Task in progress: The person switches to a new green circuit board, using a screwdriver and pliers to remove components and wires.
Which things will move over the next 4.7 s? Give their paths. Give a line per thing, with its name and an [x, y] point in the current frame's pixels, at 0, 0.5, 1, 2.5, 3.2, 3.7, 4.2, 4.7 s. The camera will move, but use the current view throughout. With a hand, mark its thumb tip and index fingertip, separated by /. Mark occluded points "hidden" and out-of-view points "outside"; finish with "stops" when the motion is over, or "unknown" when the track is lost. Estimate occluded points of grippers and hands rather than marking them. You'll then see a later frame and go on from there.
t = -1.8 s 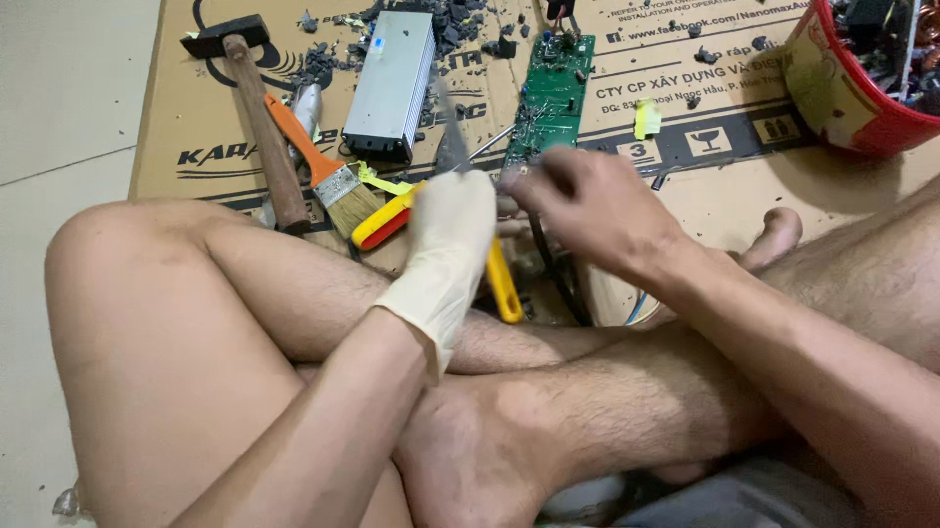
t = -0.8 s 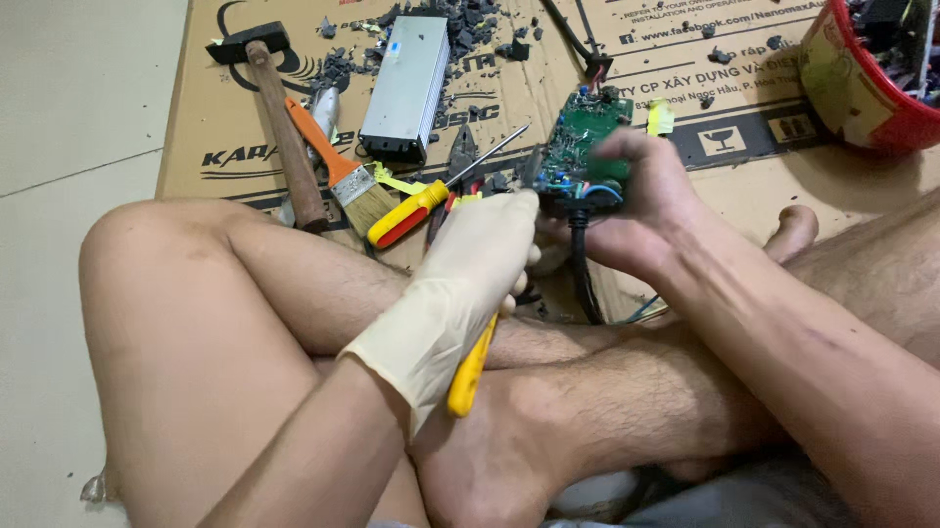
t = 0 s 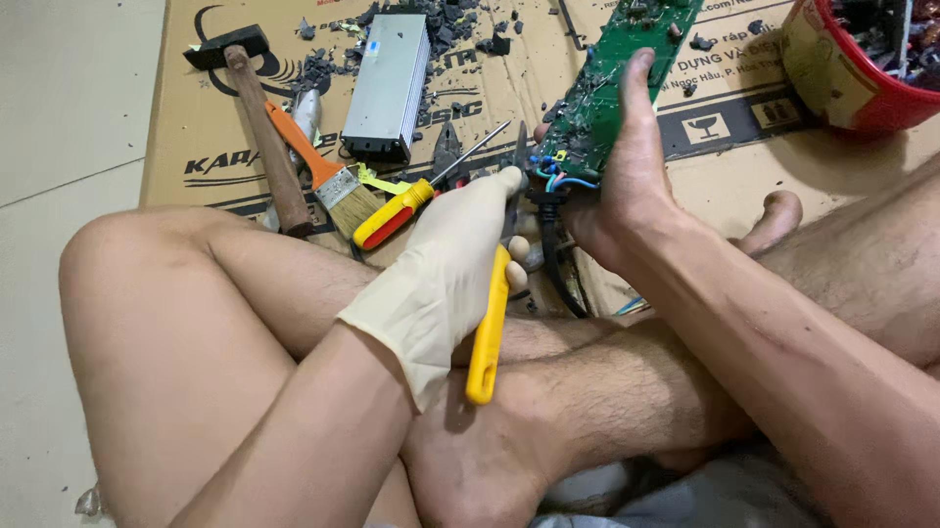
green circuit board with cables: [613, 85] [611, 88] [608, 93] [536, 138] [515, 144] [546, 142] [508, 156] [512, 155]
yellow-handled knife: [502, 252] [494, 259] [496, 257] [356, 237] [361, 246] [388, 240] [393, 237] [398, 240]
left hand: [516, 168]/[517, 192] [508, 167]/[520, 208] [512, 169]/[512, 204] [458, 213]/[439, 228] [463, 249]/[463, 246] [485, 235]/[460, 247] [497, 228]/[474, 242] [500, 231]/[477, 242]
right hand: [654, 49]/[576, 87] [653, 50]/[578, 85] [651, 53]/[574, 85] [571, 128]/[541, 179] [505, 182]/[541, 209] [573, 237]/[574, 147] [539, 246]/[534, 185] [543, 240]/[534, 186]

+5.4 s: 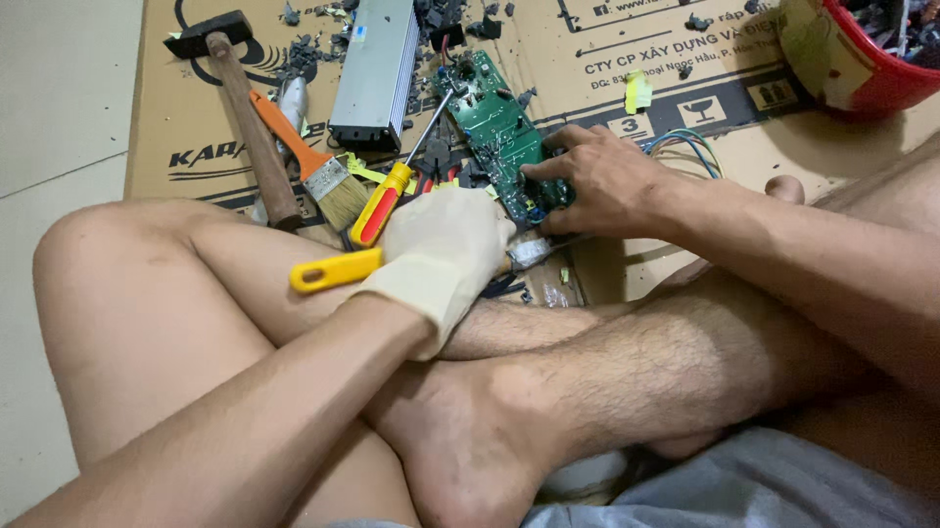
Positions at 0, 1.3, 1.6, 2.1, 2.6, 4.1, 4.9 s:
yellow-handled knife: [404, 255] [409, 251] [409, 259] [409, 254] [408, 261] [449, 239] [449, 239]
yellow and red screwdriver: [398, 177] [398, 177] [398, 177] [398, 177] [398, 177] [401, 180] [462, 134]
left hand: [498, 222]/[485, 238] [484, 224]/[479, 244] [499, 222]/[474, 245] [483, 231]/[475, 251] [495, 228]/[476, 249] [393, 208]/[371, 203] [457, 95]/[423, 138]
right hand: [545, 224]/[527, 172] [544, 224]/[529, 175] [545, 224]/[530, 175] [542, 224]/[530, 174] [542, 224]/[528, 174] [543, 222]/[531, 169] [540, 213]/[535, 151]

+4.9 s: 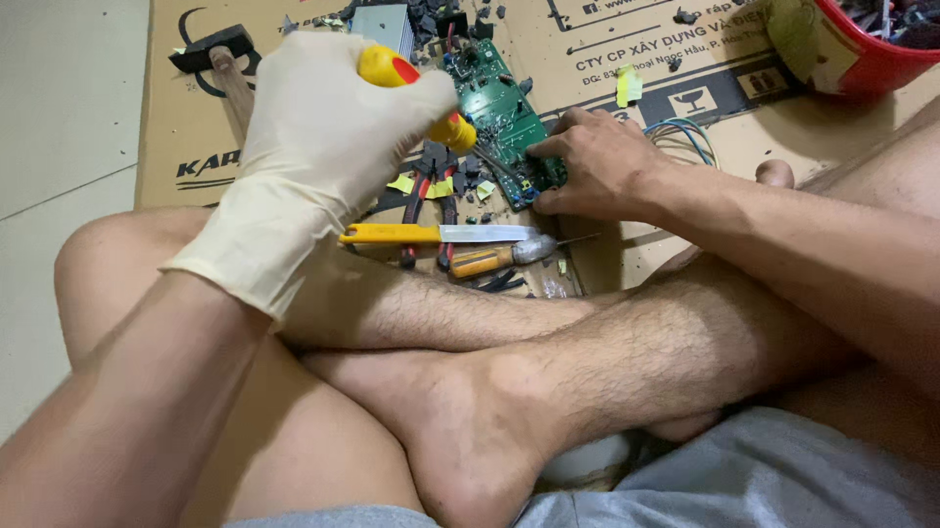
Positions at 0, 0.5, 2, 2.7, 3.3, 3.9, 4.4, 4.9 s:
green circuit board with cables: [504, 120] [502, 118] [503, 117] [503, 117] [522, 146] [504, 149] [488, 111] [490, 95]
yellow and red screwdriver: [445, 125] [457, 139] [461, 132] [463, 130] [499, 113] [536, 81] [533, 91] [531, 82]
wooden-handled hammer: [238, 97] [238, 97] [238, 97] [238, 97] [238, 97] [238, 97] [241, 112] [265, 124]
left hand: [441, 90]/[410, 131] [463, 102]/[410, 139] [469, 92]/[408, 128] [469, 99]/[417, 132] [515, 74]/[469, 84] [589, 70]/[521, 61] [303, 158]/[289, 156] [315, 135]/[308, 145]
right hand: [533, 206]/[526, 146] [533, 205]/[526, 147] [533, 204]/[526, 145] [533, 203]/[527, 145] [530, 204]/[527, 145] [517, 143]/[527, 164] stops

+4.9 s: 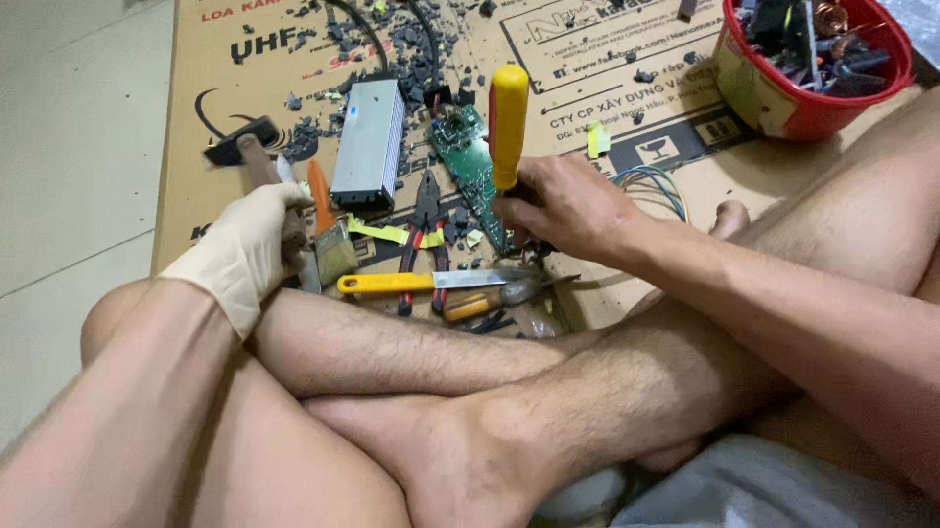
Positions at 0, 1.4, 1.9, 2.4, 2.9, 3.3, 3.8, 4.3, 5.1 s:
green circuit board with cables: [470, 167] [463, 175] [459, 165] [462, 170] [464, 170] [461, 165] [479, 204] [471, 202] [491, 215]
yellow and red screwdriver: [505, 155] [496, 165] [496, 164] [498, 164] [501, 161] [492, 164] [488, 163] [486, 161] [487, 172]
wooden-handled hammer: [273, 198] hidden hidden hidden [258, 231] [296, 300] stops
left hand: [318, 204]/[312, 212] [321, 152]/[284, 220] [352, 118]/[305, 159] [347, 114]/[336, 157] [308, 197]/[295, 219] [350, 157]/[329, 102] [520, 106]/[475, 100] [499, 118]/[492, 89] [508, 112]/[452, 110]

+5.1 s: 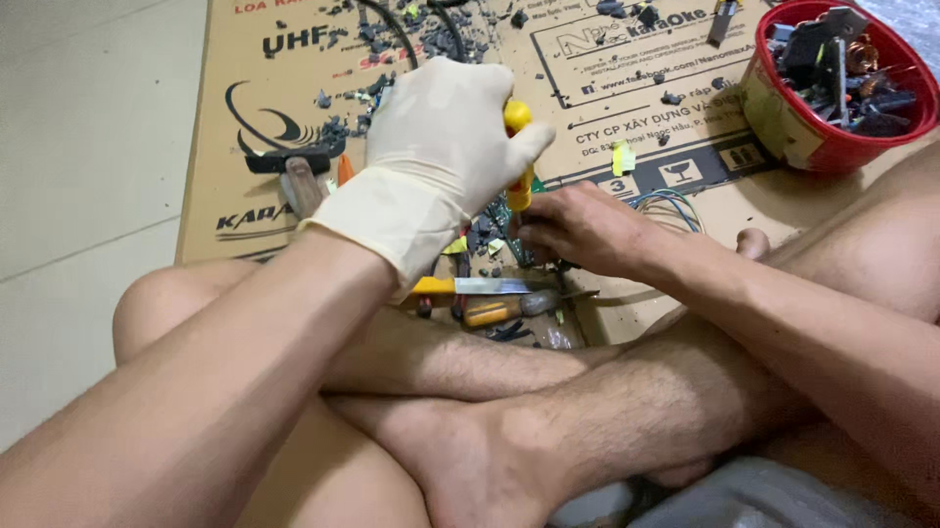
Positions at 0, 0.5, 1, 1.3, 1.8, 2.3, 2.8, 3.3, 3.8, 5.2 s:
green circuit board with cables: [517, 223] [495, 196] [498, 202] [506, 200] [524, 190] [513, 188] [512, 189] [513, 187] [526, 191] [498, 167]
yellow and red screwdriver: [519, 182] [519, 173] [520, 174] [506, 182] [485, 179] [473, 190] [483, 194] [488, 192] [510, 205] [448, 250]
left hand: [547, 127]/[492, 121] [501, 125]/[539, 104] [512, 122]/[544, 115] [540, 121]/[468, 122] [479, 116]/[439, 140] [457, 178]/[468, 148] [459, 173]/[475, 147] [465, 169]/[482, 143] [505, 177]/[492, 177] [452, 254]/[442, 262]
right hand: [521, 231]/[528, 236] [514, 230]/[512, 234] [514, 233]/[523, 227] [518, 234]/[512, 233] [592, 222]/[569, 229] [560, 227]/[564, 231] [567, 223]/[554, 231] [569, 224]/[556, 232] [544, 226]/[522, 219] [527, 190]/[537, 198]

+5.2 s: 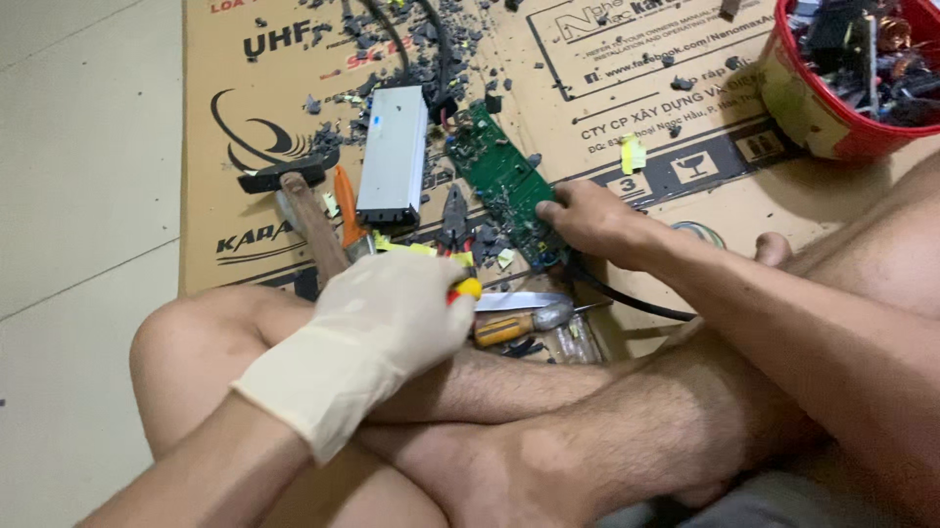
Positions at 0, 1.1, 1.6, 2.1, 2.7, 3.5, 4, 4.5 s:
yellow and red screwdriver: [464, 290] [473, 293] [465, 289] [469, 262] [468, 292] [480, 274] [467, 294] [469, 302]
left hand: [470, 297]/[458, 300] [455, 308]/[461, 276] [485, 280]/[471, 298] [461, 284]/[463, 293] [459, 315]/[447, 280] [475, 282]/[457, 280] [467, 330]/[424, 276] [455, 305]/[461, 310]

